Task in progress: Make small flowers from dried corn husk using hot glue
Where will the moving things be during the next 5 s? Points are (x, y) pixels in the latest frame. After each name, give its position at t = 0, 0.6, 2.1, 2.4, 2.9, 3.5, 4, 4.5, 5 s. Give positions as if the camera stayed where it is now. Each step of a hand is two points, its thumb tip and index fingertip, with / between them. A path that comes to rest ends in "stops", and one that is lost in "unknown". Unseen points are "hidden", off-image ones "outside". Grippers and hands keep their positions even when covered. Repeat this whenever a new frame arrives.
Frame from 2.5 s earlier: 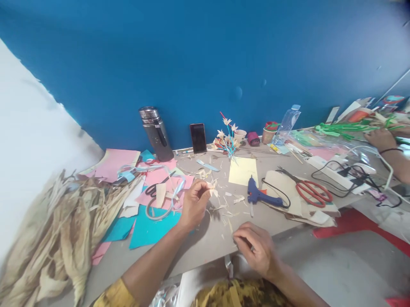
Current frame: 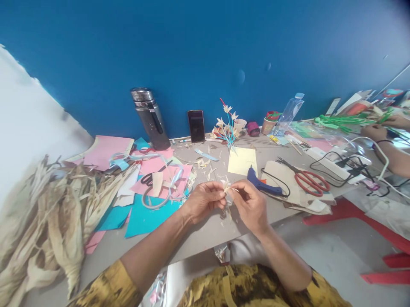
small corn husk flower: (226, 189) (226, 190) (226, 190) (226, 188) (226, 186) (224, 187) (222, 187) (216, 181) (220, 185)
left hand: (228, 194)/(224, 190) (228, 195)/(223, 192) (226, 192)/(222, 194) (228, 193)/(225, 196) (230, 194)/(226, 198) (227, 191)/(225, 199) (220, 187)/(222, 191) (223, 186)/(222, 191) (227, 191)/(224, 194)
right hand: (231, 190)/(230, 192) (231, 189)/(230, 192) (231, 192)/(226, 194) (232, 190)/(228, 193) (232, 190)/(229, 193) (230, 192)/(230, 191) (240, 210)/(236, 212) stops

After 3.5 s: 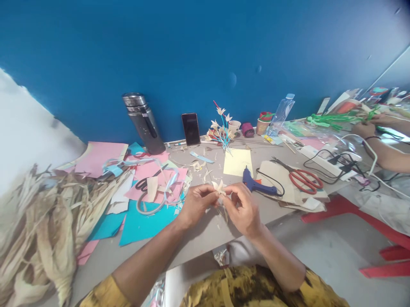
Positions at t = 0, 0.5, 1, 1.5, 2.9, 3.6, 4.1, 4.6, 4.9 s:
small corn husk flower: (219, 189) (217, 189) (211, 184) (215, 187) (211, 190) (192, 169) (204, 178) stops
small corn husk piece: hidden hidden hidden hidden hidden (203, 154) (214, 179) (212, 181) (212, 183)
left hand: (221, 194)/(220, 201) (215, 190)/(217, 193) (217, 189)/(217, 193) (221, 193)/(219, 196) (212, 198)/(214, 201) (197, 176)/(200, 178) (208, 183)/(211, 184) (207, 184)/(209, 187) (209, 184)/(209, 188)
right hand: (225, 194)/(224, 194) (236, 212)/(232, 214) (234, 211)/(231, 214) (234, 212)/(230, 215) (207, 156)/(205, 155) (203, 154)/(205, 158) (216, 176)/(220, 179) (219, 180)/(212, 178) (218, 180)/(213, 184)

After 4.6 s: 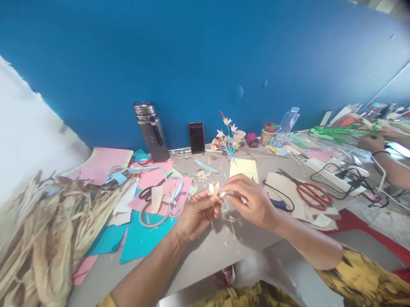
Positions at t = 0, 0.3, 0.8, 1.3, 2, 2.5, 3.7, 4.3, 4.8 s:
small corn husk flower: (215, 191) (215, 191) (220, 195) (222, 197) (222, 197) (215, 191) (221, 198) stops
left hand: (217, 198)/(219, 201) (220, 198)/(219, 202) (226, 201)/(224, 204) (228, 204)/(225, 209) (228, 206)/(227, 208) (217, 195)/(218, 201) (220, 199)/(221, 207) (221, 199)/(221, 204) (217, 199)/(218, 203)
right hand: (229, 193)/(222, 191) (229, 194)/(223, 198) (231, 195)/(228, 202) (233, 197)/(231, 205) (233, 199)/(230, 206) (245, 208)/(242, 209) (233, 211)/(230, 217) (226, 193)/(226, 204) (219, 199)/(221, 202)

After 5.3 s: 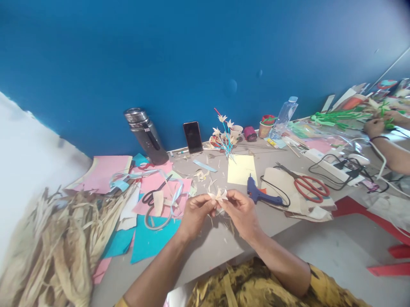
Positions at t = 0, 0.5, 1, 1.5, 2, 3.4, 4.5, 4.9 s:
small corn husk flower: (218, 198) (216, 201) (220, 202) (222, 205) (222, 206) (224, 208) (221, 205) (221, 202)
left hand: (218, 201)/(219, 206) (220, 205)/(217, 206) (217, 203)/(215, 205) (223, 209)/(219, 210) (224, 209)/(220, 211) (223, 208)/(220, 208) (221, 206)/(218, 210) (220, 204)/(217, 207)
right hand: (220, 200)/(222, 206) (218, 203)/(219, 206) (227, 203)/(229, 196) (228, 205)/(223, 208) (230, 206)/(224, 209) (229, 204)/(227, 210) (227, 203)/(224, 211) (222, 207)/(221, 206)

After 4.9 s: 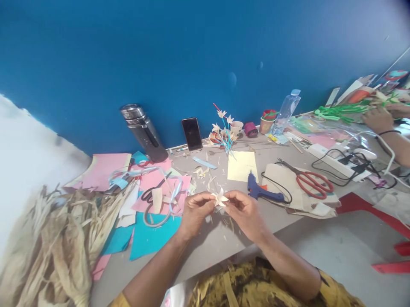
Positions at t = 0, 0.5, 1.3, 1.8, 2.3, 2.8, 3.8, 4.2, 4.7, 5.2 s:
small corn husk flower: (220, 200) (223, 203) (220, 199) (216, 197) (215, 196) (216, 199) (213, 194) (215, 192) (212, 195) (217, 200)
right hand: (220, 204)/(220, 203) (223, 207)/(223, 209) (219, 202)/(219, 204) (253, 215)/(247, 222) (283, 172)/(283, 175) (238, 221)/(234, 227) (212, 201)/(213, 199) (210, 198)/(212, 195) (213, 199)/(213, 198) (221, 198)/(219, 202)

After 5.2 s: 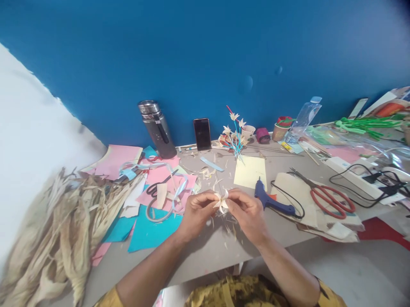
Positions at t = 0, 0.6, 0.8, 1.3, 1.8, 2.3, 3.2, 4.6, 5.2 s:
small corn husk flower: (222, 202) (223, 205) (223, 205) (225, 205) (222, 203) (224, 203) (226, 210) (211, 191) (116, 183)
left hand: (223, 202)/(222, 206) (222, 203)/(221, 207) (222, 204)/(221, 207) (223, 206)/(221, 206) (221, 204)/(219, 206) (221, 205)/(220, 208) (227, 210)/(222, 212) (215, 199)/(207, 205) (136, 187)/(132, 192)
right hand: (226, 200)/(224, 205) (226, 200)/(225, 207) (225, 202)/(225, 208) (226, 206)/(222, 207) (223, 207)/(222, 204) (221, 207)/(222, 204) (224, 212)/(222, 210) (236, 212)/(231, 215) (247, 239)/(242, 244)

